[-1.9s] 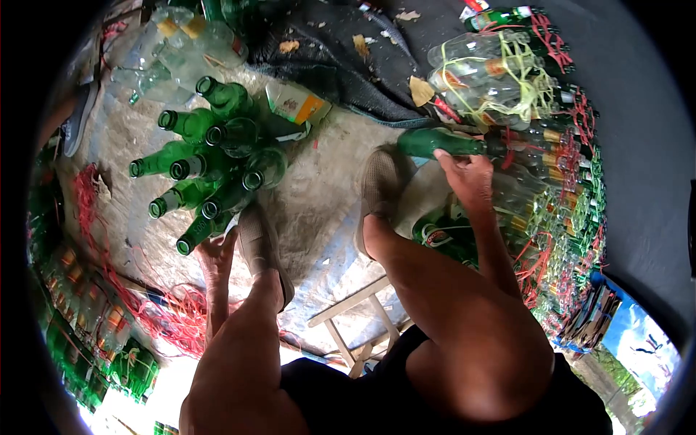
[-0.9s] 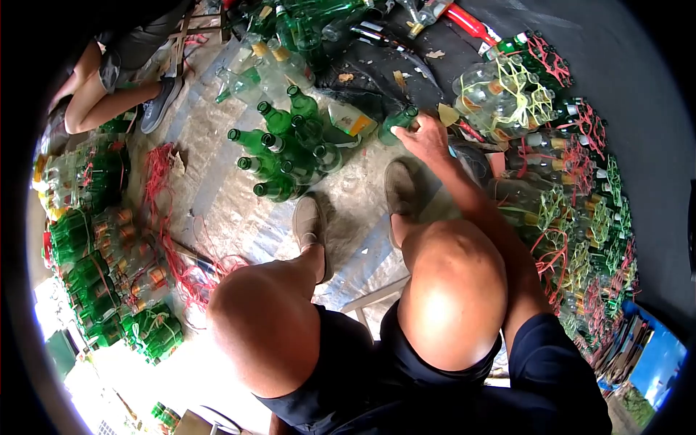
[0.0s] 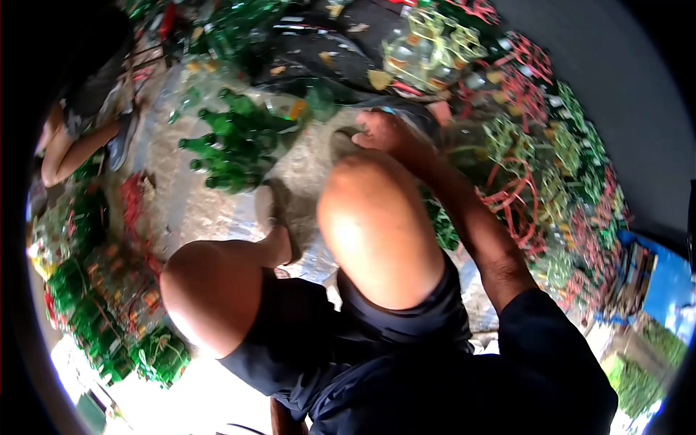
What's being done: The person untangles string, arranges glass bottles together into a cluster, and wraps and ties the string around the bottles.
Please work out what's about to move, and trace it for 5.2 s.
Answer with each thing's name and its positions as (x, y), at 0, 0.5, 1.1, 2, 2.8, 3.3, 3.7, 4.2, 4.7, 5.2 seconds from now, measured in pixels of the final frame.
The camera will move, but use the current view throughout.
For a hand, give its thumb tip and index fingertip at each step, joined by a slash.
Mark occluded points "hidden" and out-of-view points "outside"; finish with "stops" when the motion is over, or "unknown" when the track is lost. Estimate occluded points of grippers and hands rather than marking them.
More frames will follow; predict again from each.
red plastic string: (511, 204) (505, 205) (490, 211) (470, 217) (504, 220) (508, 208) (505, 207) (514, 217) (481, 341) (376, 293)
right hand: (358, 137)/(361, 124) (500, 193)/(502, 183) (506, 206)/(507, 191) (499, 191)/(497, 172) (487, 240)/(491, 230) (486, 219)/(489, 206) (489, 213)/(490, 211) (515, 234)/(520, 226) (504, 351)/(504, 353) (482, 293)/(473, 278)

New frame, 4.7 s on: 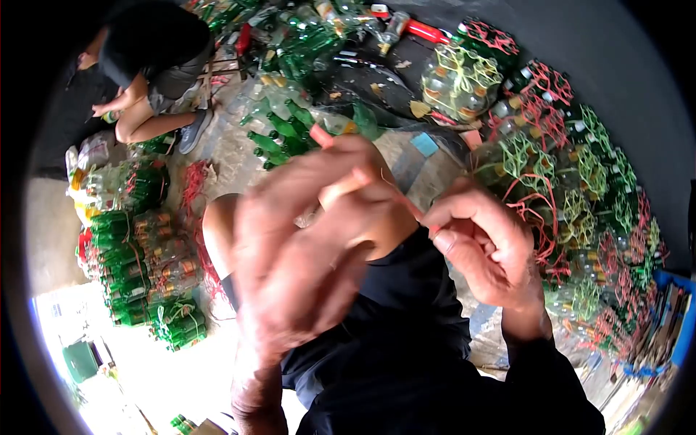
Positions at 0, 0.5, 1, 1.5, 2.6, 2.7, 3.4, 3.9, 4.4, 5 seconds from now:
red plastic string: (409, 207) (344, 199) (238, 101) (252, 89) (277, 194) (277, 194) (332, 137) (334, 142) (335, 145) (338, 157)
left hand: (362, 234)/(358, 161) (256, 209)/(261, 201) (151, 139)/(161, 140) (206, 139)/(206, 141) (269, 173)/(270, 173) (270, 178)/(271, 176) (282, 185)/(284, 186) (297, 195)/(300, 196) (317, 193)/(319, 194) (323, 180)/(327, 181)
right hand: (441, 235)/(433, 223) (437, 210)/(429, 195) (344, 77)/(350, 91) (303, 85)/(304, 91) (330, 130)/(329, 132) (331, 132)/(330, 135) (343, 150)/(341, 146) (342, 153)/(344, 154) (339, 155)/(342, 155) (342, 171)/(350, 175)

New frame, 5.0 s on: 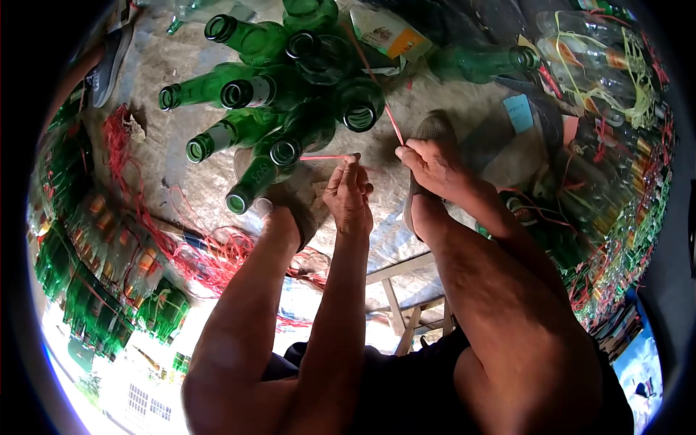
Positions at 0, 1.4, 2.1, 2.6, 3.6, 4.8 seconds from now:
red plastic string: (388, 112) (383, 126) (385, 121) (386, 118) (386, 121) (382, 109)
left hand: (352, 158)/(361, 159) (376, 133)/(384, 137) (379, 118)/(381, 127) (384, 123)/(385, 120) (385, 125)/(387, 116) (383, 114)/(384, 121)
right hand: (398, 152)/(410, 159) (398, 130)/(403, 138) (416, 106)/(413, 115) (417, 102)/(412, 112) (409, 96)/(405, 104) (392, 107)/(385, 108)

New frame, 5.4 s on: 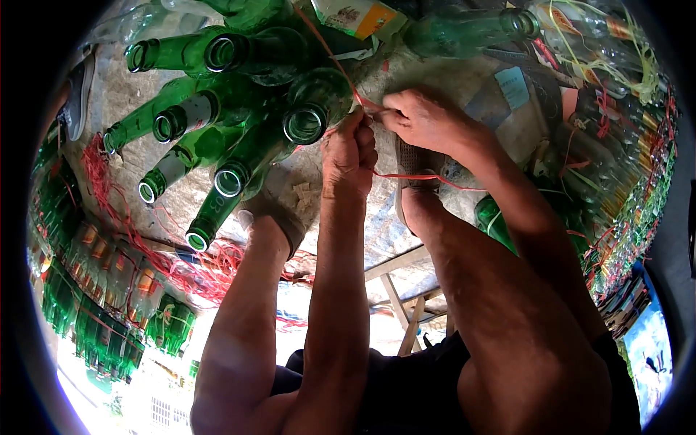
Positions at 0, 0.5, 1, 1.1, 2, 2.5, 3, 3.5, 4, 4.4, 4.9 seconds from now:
red plastic string: (360, 103) (373, 175) (375, 176) (375, 176) (374, 176) (371, 178) (369, 180) (385, 177) (384, 162) (381, 160) (377, 162)
left hand: (358, 108)/(362, 121) (341, 113)/(341, 113) (340, 118)/(344, 114) (339, 118)/(343, 116) (339, 119)/(344, 116) (335, 122)/(335, 126) (340, 123)/(334, 138) (349, 118)/(353, 127) (340, 115)/(353, 121) (348, 121)/(354, 121) (350, 128)/(354, 121)
right hand: (392, 111)/(403, 113) (375, 76)/(388, 78) (369, 57)/(359, 54) (369, 46)/(362, 41) (370, 30)/(365, 45) (337, 33)/(346, 53) (365, 51)/(361, 69) (361, 88)/(356, 91) (253, 89)/(234, 49) (241, 86)/(233, 46) (252, 79)/(233, 48)

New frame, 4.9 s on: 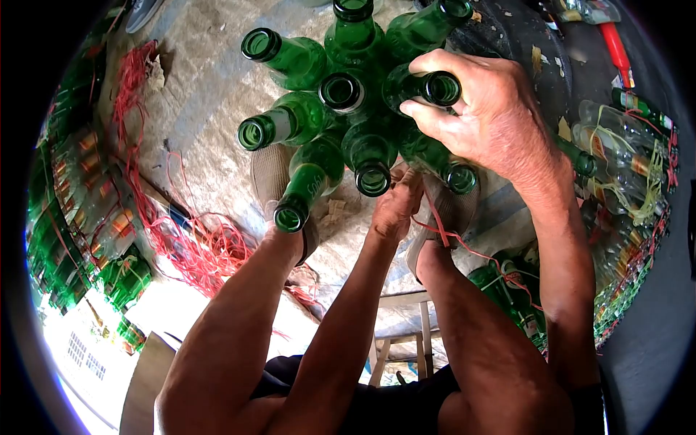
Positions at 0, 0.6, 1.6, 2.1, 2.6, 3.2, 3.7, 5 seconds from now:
red plastic string: (431, 212) (431, 214) (434, 211) (432, 202) (428, 180) (429, 177) (426, 196) (417, 227)
left hand: (419, 174)/(426, 171) (419, 166)/(416, 183) (420, 165)/(415, 187) (420, 164)/(428, 172) (422, 165)/(430, 172) (425, 167)/(431, 174) (418, 167)/(427, 173) (408, 168)/(406, 184)
right hand: (417, 105)/(422, 70) (423, 104)/(427, 70) (463, 125)/(467, 95) (460, 144)/(458, 130) (429, 181)/(428, 182) (436, 187)/(433, 193) (450, 188)/(437, 186) (472, 115)/(468, 133)

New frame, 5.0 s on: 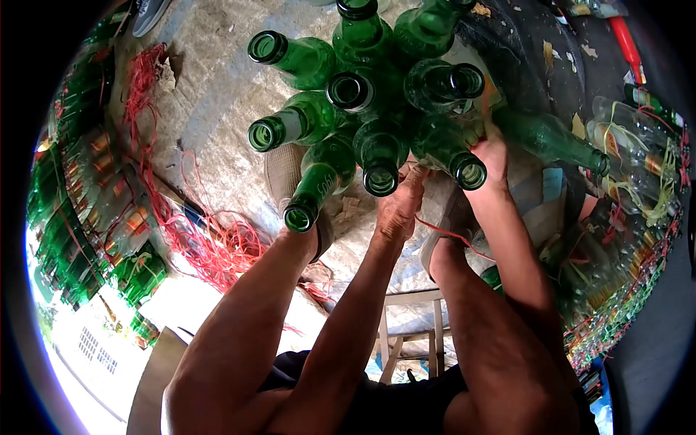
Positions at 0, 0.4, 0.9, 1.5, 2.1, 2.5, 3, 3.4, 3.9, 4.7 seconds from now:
red plastic string: (430, 225) (433, 225) (432, 227) (444, 195) (440, 225) (434, 228) (449, 237) (451, 237) (455, 237) (432, 231)
cluster of green glass bottles: (364, 100) (366, 102) (367, 101) (374, 101) (365, 102) (359, 105) (352, 106) (324, 103) (309, 113) (262, 137)
left hand: (421, 166)/(419, 182) (419, 159)/(415, 181) (419, 165)/(426, 179) (431, 167)/(432, 184) (432, 171)/(432, 164) (431, 176)/(440, 160) (430, 167)/(429, 164) (431, 181)/(431, 170) (430, 202)/(423, 171) (431, 175)/(438, 175)
right hand: (485, 112)/(480, 131) (481, 102)/(486, 125) (482, 129)/(481, 149) (483, 195)/(479, 192) (363, 113)/(331, 75) (344, 105)/(345, 86) (348, 102)/(343, 79) (284, 160)/(251, 126) (278, 133)/(273, 134) (273, 138)/(248, 117)

